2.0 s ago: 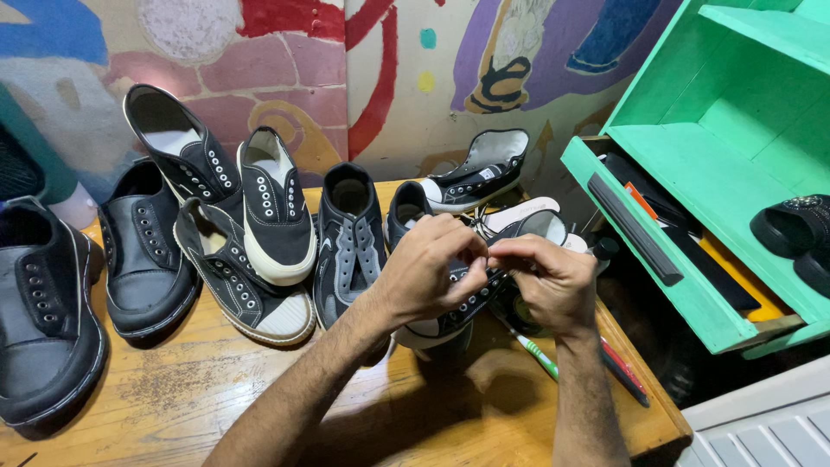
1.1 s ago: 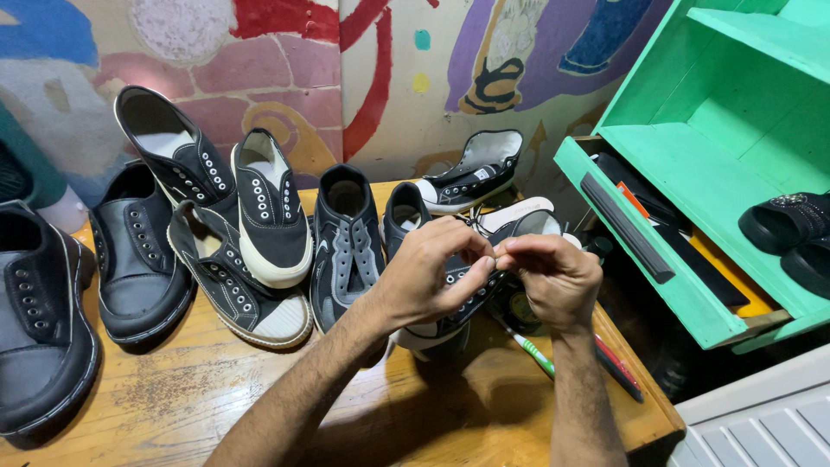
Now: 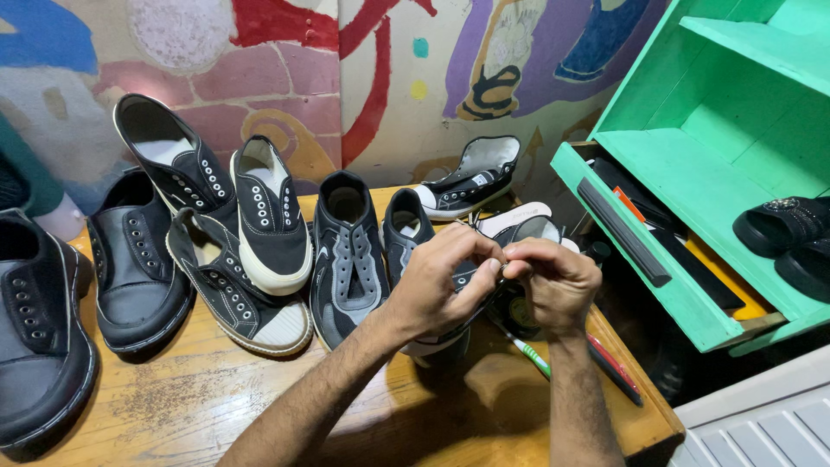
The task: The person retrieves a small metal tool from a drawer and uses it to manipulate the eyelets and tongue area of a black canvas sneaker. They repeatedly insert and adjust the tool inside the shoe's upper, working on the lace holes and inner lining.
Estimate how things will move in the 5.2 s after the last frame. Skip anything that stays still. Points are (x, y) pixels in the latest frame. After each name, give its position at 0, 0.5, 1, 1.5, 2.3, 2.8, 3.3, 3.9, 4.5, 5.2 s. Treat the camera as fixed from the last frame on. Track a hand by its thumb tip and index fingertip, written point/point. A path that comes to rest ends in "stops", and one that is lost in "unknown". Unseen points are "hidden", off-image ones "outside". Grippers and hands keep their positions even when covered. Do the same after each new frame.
small metal eyelet: (502, 262) (504, 271) (516, 312) (542, 446) outside outside hidden hidden hidden hidden
left hand: (495, 268)/(495, 259) (495, 279)/(493, 271) (511, 323)/(503, 313) (542, 451)/(530, 444) outside outside outside outside outside outside
right hand: (507, 259)/(512, 252) (503, 271)/(511, 267) (512, 311)/(524, 304) (544, 455)/(559, 441) outside outside outside outside outside outside

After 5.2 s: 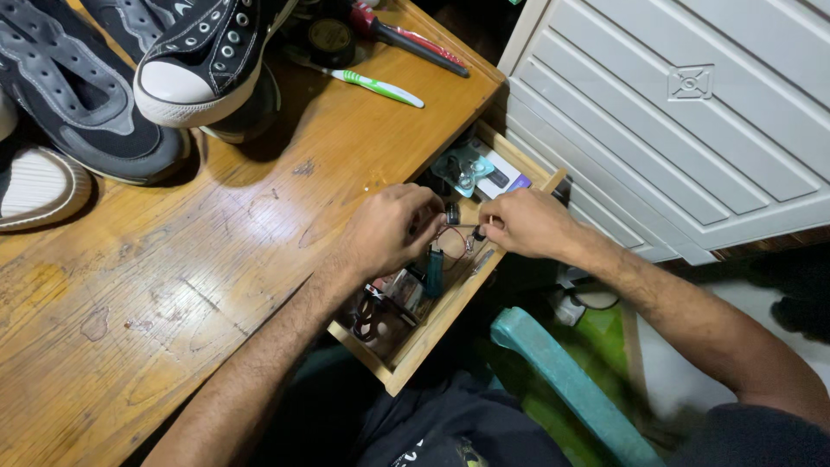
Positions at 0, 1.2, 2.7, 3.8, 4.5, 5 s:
wooden desk drawer: (447, 259) (447, 259) (447, 259) (447, 259) (411, 241) (389, 217)
small metal tweezers: hidden hidden (388, 328) (470, 212) (441, 188) (421, 146)
left hand: (440, 221)/(434, 211) (400, 215)/(396, 204) (377, 265)/(375, 252) (447, 194)/(444, 185) (432, 155)/(429, 146) (408, 136)/(406, 128)
right hand: (488, 232)/(489, 226) (396, 323)/(398, 310) (393, 326)/(400, 314) (477, 212)/(479, 205) (458, 188)/(460, 181) (430, 147)/(423, 142)

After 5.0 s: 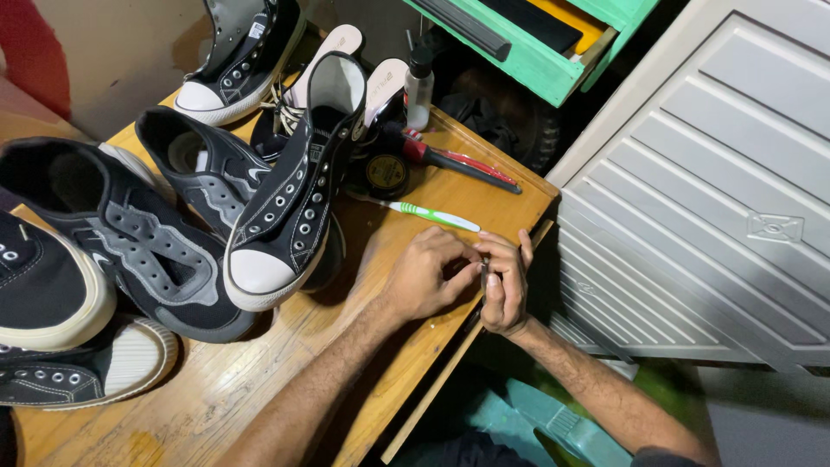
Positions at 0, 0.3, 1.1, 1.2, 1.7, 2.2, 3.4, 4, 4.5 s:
small metal eyelet: hidden hidden (186, 177) (137, 161) outside outside outside (10, 161) (61, 187)
small metal tweezers: (485, 272) (493, 263) (179, 142) (157, 131) outside outside outside outside outside
left hand: (475, 271)/(471, 261) (467, 274)/(461, 260) (172, 193)/(179, 174) (122, 181)/(130, 161) outside outside outside/(11, 175) outside/(27, 169) (30, 187)/(69, 206)
right hand: (494, 275)/(485, 267) (501, 261)/(492, 253) (200, 104)/(176, 99) (180, 93)/(149, 95) (10, 134)/outside outside (14, 166)/outside outside (6, 196)/outside

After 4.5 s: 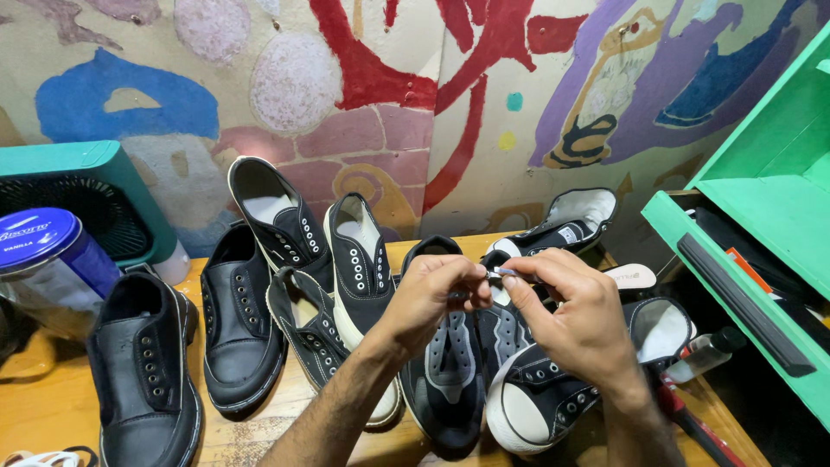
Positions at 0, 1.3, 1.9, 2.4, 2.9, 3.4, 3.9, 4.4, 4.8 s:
small metal eyelet: (488, 274) (483, 286) (486, 288) (478, 283) (478, 283) (479, 283) (481, 285) (472, 284) (465, 280)
small metal tweezers: (501, 274) (492, 286) (496, 290) (487, 283) (496, 261) (490, 281) (490, 287) (482, 282) (473, 279)
left hand: (473, 265)/(482, 285) (474, 279)/(474, 295) (479, 284)/(473, 299) (469, 275)/(467, 289) (483, 281)/(477, 300) (471, 276)/(462, 290) (474, 280)/(461, 296) (468, 273)/(457, 286) (462, 269)/(445, 279)
right hand: (509, 280)/(508, 265) (499, 293)/(492, 288) (504, 300)/(495, 292) (494, 288)/(485, 281) (507, 266)/(496, 261) (497, 289)/(489, 281) (496, 297)/(488, 290) (484, 292)/(480, 280) (476, 286)/(476, 272)

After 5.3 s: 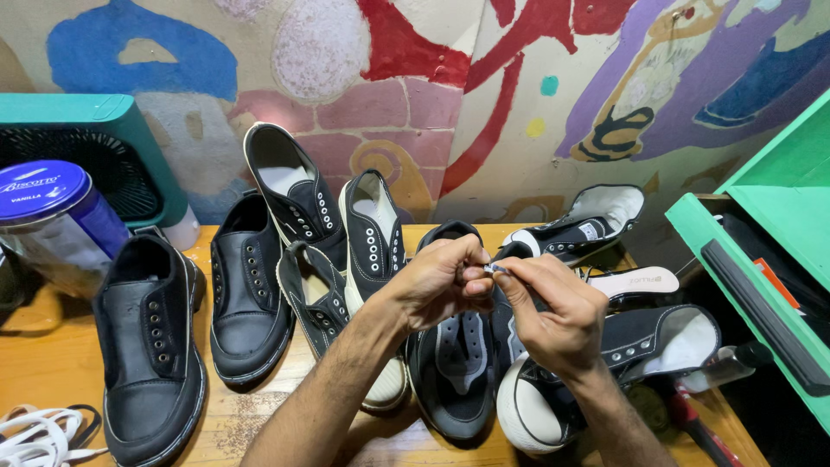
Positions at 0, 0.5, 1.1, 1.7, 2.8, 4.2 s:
small metal eyelet: (489, 267) (488, 263) (495, 260) (492, 257) (516, 255) (528, 271)
small metal tweezers: (498, 270) (497, 263) (506, 261) (502, 258) (523, 253) (534, 265)
left hand: (484, 253)/(467, 265) (483, 250)/(474, 265) (487, 249)/(482, 267) (483, 245)/(483, 264) (503, 259)/(511, 246) (517, 277)/(524, 261)
right hand: (501, 272)/(503, 260) (501, 270)/(500, 257) (511, 272)/(507, 254) (504, 267)/(501, 249) (535, 272)/(526, 258) (545, 275)/(532, 273)

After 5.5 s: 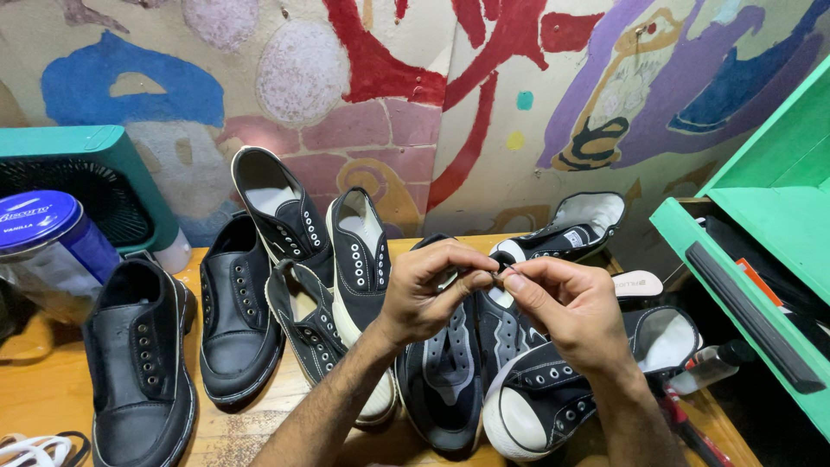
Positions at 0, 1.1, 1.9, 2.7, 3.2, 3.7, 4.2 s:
small metal eyelet: (497, 276) (496, 264) (492, 276) (401, 344) (393, 345) (387, 352) (387, 356)
small metal tweezers: (506, 272) (505, 259) (520, 275) (411, 338) (405, 353) (393, 362) (400, 369)
left hand: (486, 278)/(488, 266) (486, 273)/(488, 260) (484, 287)/(493, 266) (392, 353)/(400, 339) (381, 354)/(389, 343) (382, 359)/(386, 347) (387, 362)/(395, 348)
right hand: (514, 283)/(503, 276) (508, 269)/(502, 260) (503, 286)/(495, 273) (408, 366)/(408, 332) (413, 365)/(417, 348) (403, 371)/(407, 362) (404, 371)/(409, 362)

